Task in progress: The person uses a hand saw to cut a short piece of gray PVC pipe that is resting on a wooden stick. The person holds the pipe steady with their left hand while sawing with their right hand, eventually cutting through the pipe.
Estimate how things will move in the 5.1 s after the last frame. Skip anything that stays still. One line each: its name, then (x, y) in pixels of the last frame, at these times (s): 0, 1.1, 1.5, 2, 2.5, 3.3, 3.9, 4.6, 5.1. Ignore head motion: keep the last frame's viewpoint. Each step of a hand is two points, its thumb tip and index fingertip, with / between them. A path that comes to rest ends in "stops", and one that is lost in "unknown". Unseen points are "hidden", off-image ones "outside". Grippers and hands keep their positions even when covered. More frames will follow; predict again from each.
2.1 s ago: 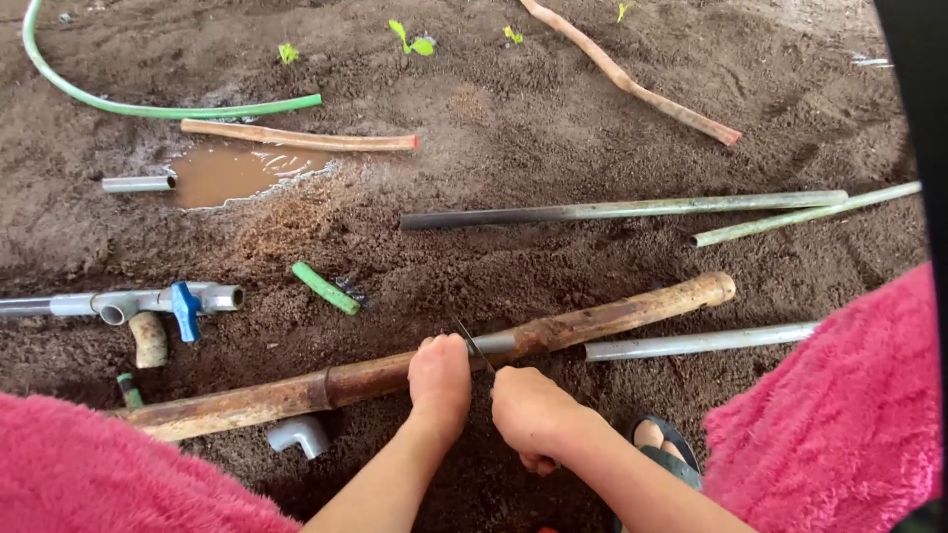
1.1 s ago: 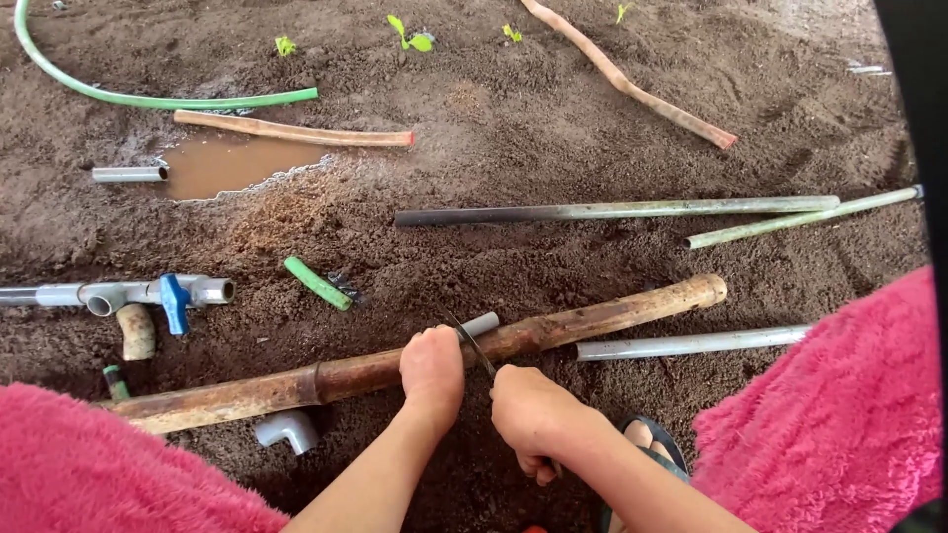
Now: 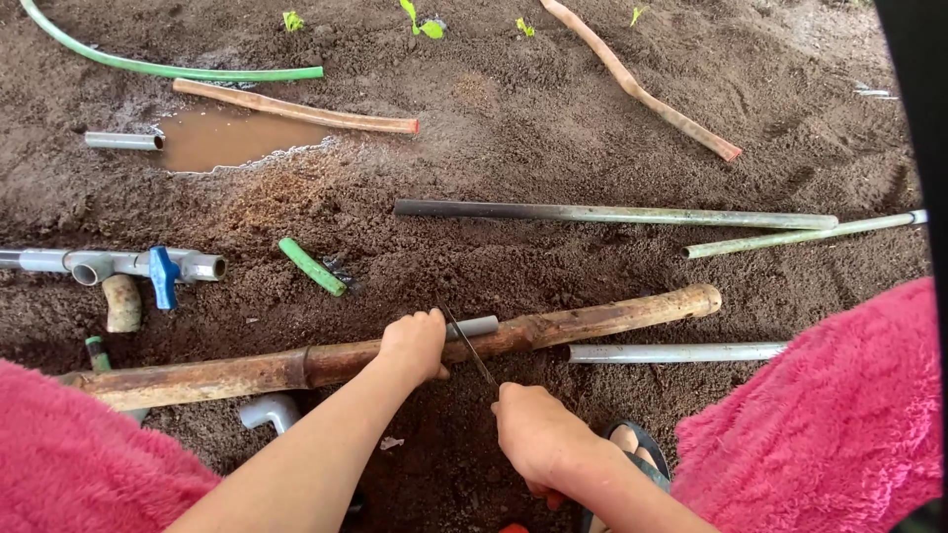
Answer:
thin hand saw blade: (472, 352) (467, 352) (467, 349) (470, 349) (468, 347) (468, 318) (439, 301) (466, 357) (470, 351)
left hand: (439, 377)/(426, 332) (434, 341)/(424, 331) stops
right hand: (504, 431)/(517, 449) (512, 431)/(505, 423) (518, 434)/(506, 426) (526, 443)/(511, 431) (524, 460)/(510, 439) (489, 382)/(495, 395) (460, 352)/(469, 357) (487, 431)/(498, 438) (506, 436)/(507, 428)

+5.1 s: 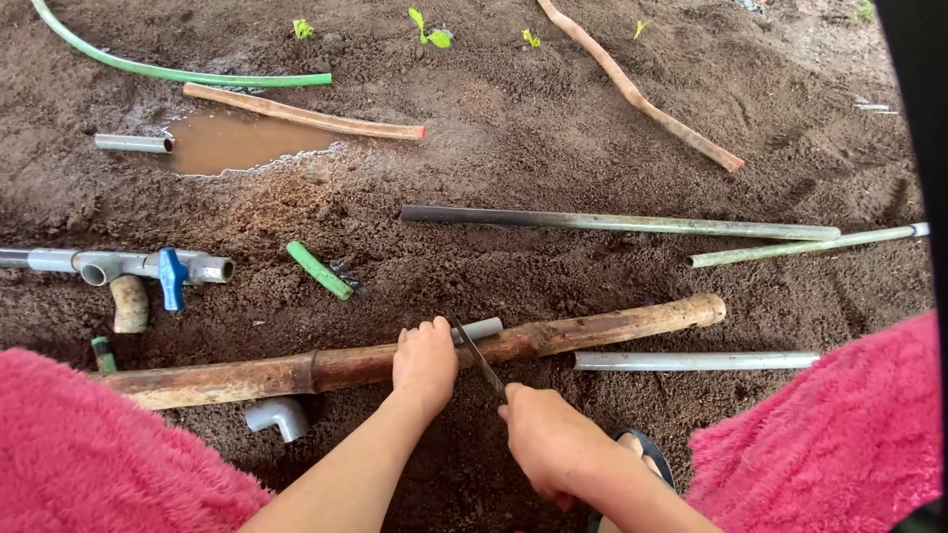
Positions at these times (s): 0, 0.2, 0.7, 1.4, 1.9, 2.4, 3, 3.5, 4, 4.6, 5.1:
short gray PVC pipe: (467, 333) (470, 334) (467, 335) (469, 331) (468, 333) (472, 342) (469, 341) (471, 338) (466, 342) (470, 278) (450, 285)
thin hand saw blade: (480, 360) (459, 324) (461, 341) (469, 344) (447, 308) (459, 319) (451, 315) (456, 315) (453, 317) (457, 266) (436, 274)
left hand: (439, 342)/(437, 338) (441, 344)/(440, 339) (434, 354)/(433, 336) (438, 347)/(437, 334) (436, 337)/(439, 339) (444, 348)/(439, 340) (440, 351)/(437, 347) (443, 352)/(445, 346) (438, 352)/(441, 351) (457, 282)/(457, 295) (395, 261)/(406, 314)
right hand: (517, 446)/(517, 438) (489, 390)/(487, 393) (483, 412)/(493, 418) (491, 412)/(500, 423) (469, 368)/(474, 365) (472, 375)/(476, 393) (473, 376)/(475, 390) (473, 375)/(478, 390) (471, 372)/(474, 396) (486, 325)/(496, 344) (472, 368)/(467, 366)

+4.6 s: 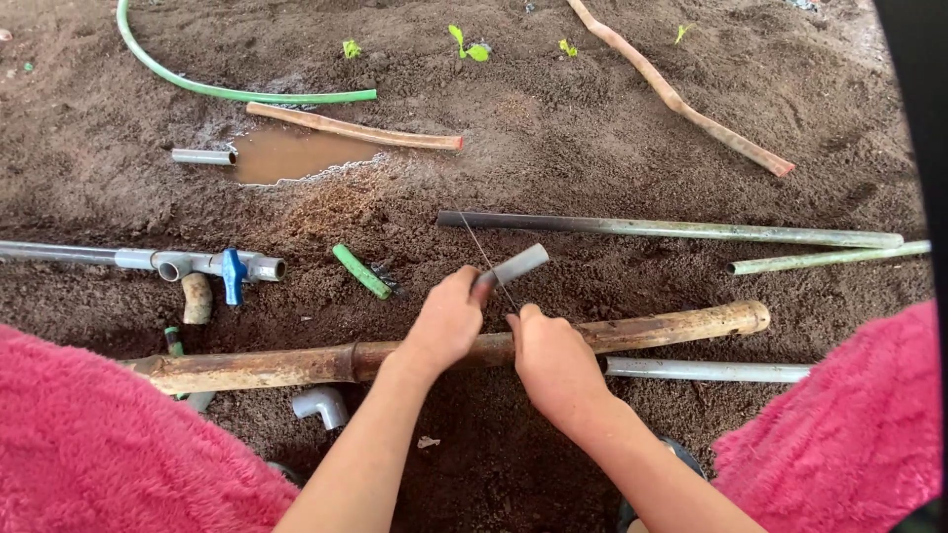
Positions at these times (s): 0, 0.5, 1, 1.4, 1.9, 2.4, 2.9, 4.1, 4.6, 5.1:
short gray PVC pipe: (501, 274) (480, 279) (476, 285) (499, 301) (444, 240) (499, 280) (491, 275) (495, 310) (458, 288) (437, 274)
thin hand saw blade: (487, 262) (466, 267) (459, 267) (465, 269) (502, 207) (560, 214) (556, 209) (538, 220) (566, 207) (434, 271)
left hand: (487, 277)/(488, 290) (429, 256)/(439, 307) (423, 267)/(432, 310) (457, 286)/(472, 328) (393, 234)/(434, 267) (478, 262)/(483, 273) (452, 228)/(468, 257) (456, 259)/(465, 323) (431, 273)/(434, 314) (389, 260)/(395, 303)
right hand: (515, 318)/(525, 337) (498, 356)/(494, 355) (496, 354)/(496, 358) (504, 347)/(500, 348) (504, 285)/(484, 318) (558, 235)/(514, 271) (553, 247)/(523, 261) (524, 271)/(529, 317) (549, 274)/(531, 298) (477, 362)/(484, 364)

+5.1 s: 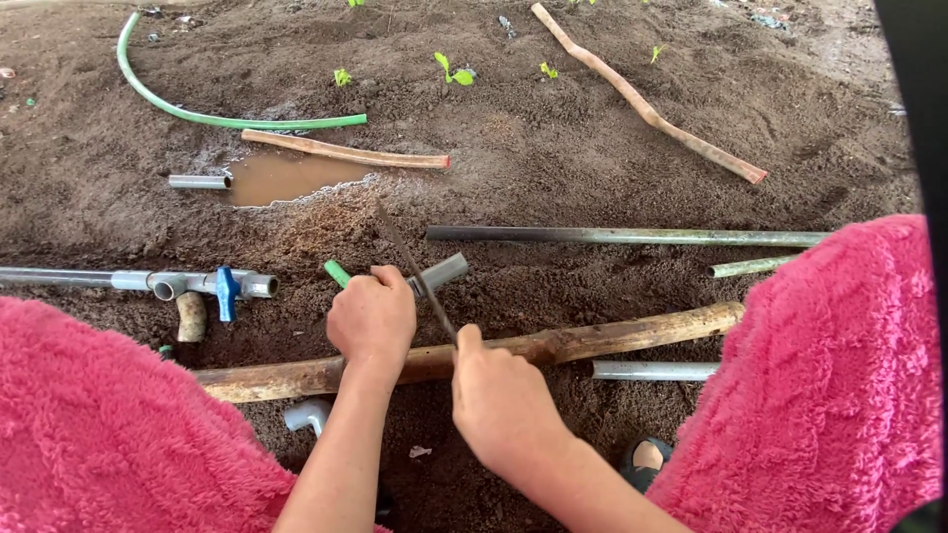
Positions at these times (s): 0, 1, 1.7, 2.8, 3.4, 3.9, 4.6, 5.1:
short gray PVC pipe: (425, 281) (458, 305) (473, 317) (444, 331) (450, 316) (484, 332) (464, 306) (443, 295)
thin hand saw blade: (419, 277) (440, 275) (454, 287) (417, 293) (431, 290) (455, 280) (474, 243) (431, 253)
left hand: (379, 269)/(385, 311) (410, 282)/(414, 326) (431, 289)/(443, 345) (405, 331)/(434, 364) (404, 299)/(414, 348) (441, 308)/(442, 346) (419, 295)/(436, 340) (397, 291)/(415, 331)
right hand: (462, 361)/(470, 363) (471, 368)/(478, 371) (477, 365)/(482, 352) (462, 385)/(471, 388) (470, 387)/(471, 408) (487, 370)/(493, 382) (492, 351)/(491, 363) (475, 368)/(484, 384)

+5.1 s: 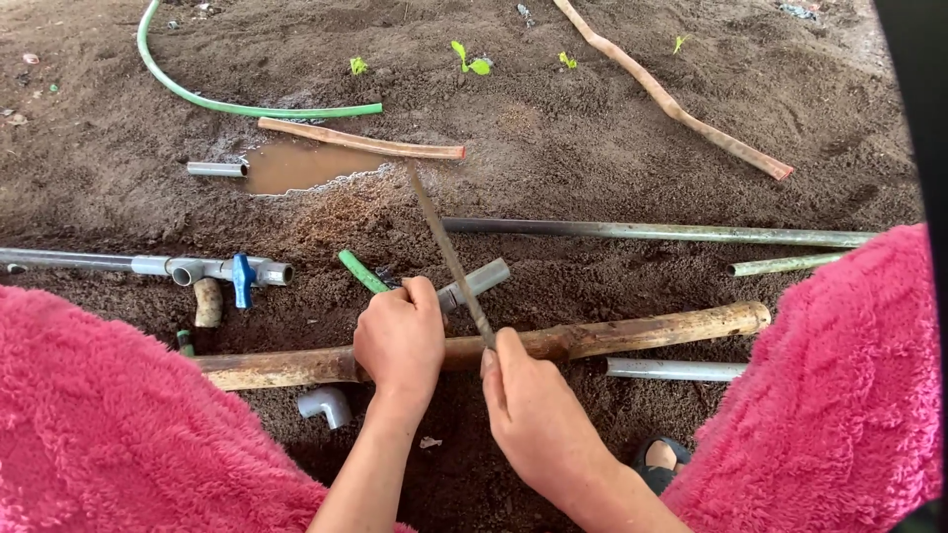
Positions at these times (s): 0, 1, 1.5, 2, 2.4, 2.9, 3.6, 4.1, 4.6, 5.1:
short gray PVC pipe: (458, 292) (483, 319) (489, 330) (491, 333) (486, 331) (483, 335) (503, 325) (490, 331) (484, 317) (495, 323)
thin hand saw blade: (447, 249) (461, 272) (464, 277) (466, 289) (462, 289) (458, 298) (473, 280) (463, 287) (470, 307) (477, 297)
left hand: (411, 286)/(429, 327) (434, 298)/(436, 342) (447, 316)/(455, 354) (457, 327)/(480, 358) (444, 322)/(465, 357) (452, 328)/(470, 362) (463, 301)/(468, 365) (442, 303)/(446, 353) (441, 295)/(453, 353) (456, 312)/(465, 351)
right hand: (489, 366)/(498, 383) (491, 369)/(497, 389) (494, 371)/(503, 386) (500, 377)/(506, 381) (497, 385)/(501, 379) (503, 390)/(504, 374) (521, 371)/(519, 372) (506, 389)/(509, 382) (499, 382)/(500, 408) (506, 370)/(514, 393)

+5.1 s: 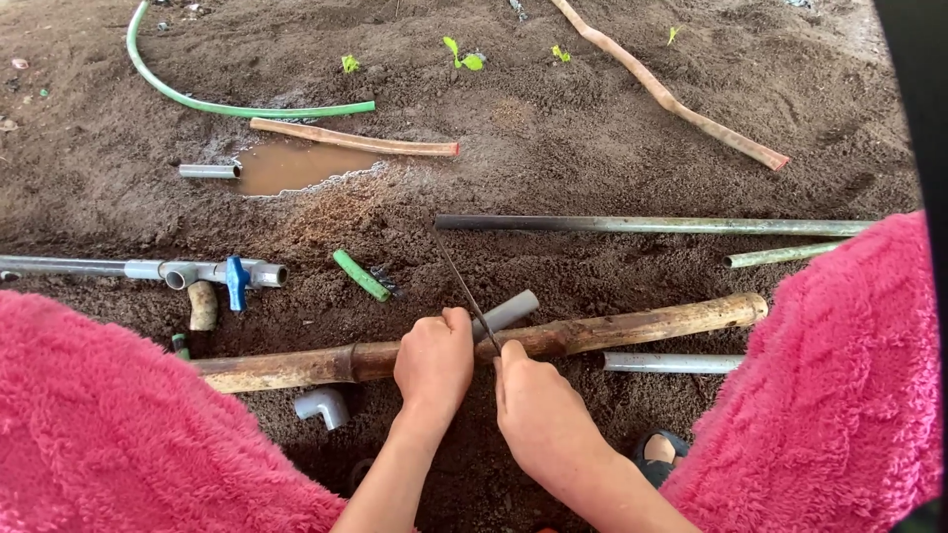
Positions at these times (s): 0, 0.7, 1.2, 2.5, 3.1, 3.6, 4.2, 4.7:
short gray PVC pipe: (489, 321) (493, 322) (485, 325) (479, 333) (479, 341) (444, 312) (490, 330) (430, 311)
thin hand saw blade: (470, 296) (470, 288) (467, 302) (477, 345) (472, 327) (459, 344) (475, 313) (445, 339)
left hand: (449, 311)/(460, 351) (453, 302)/(451, 351) (437, 301)/(443, 355) (433, 315)/(439, 368) (434, 314)/(436, 365) (399, 293)/(416, 344) (447, 305)/(459, 365) (383, 295)/(395, 342)
right hand: (499, 369)/(508, 391) (500, 367)/(506, 383) (488, 373)/(495, 394) (497, 407)/(505, 425) (493, 399)/(502, 418) (488, 411)/(494, 429) (496, 377)/(497, 403) (482, 415)/(494, 423)

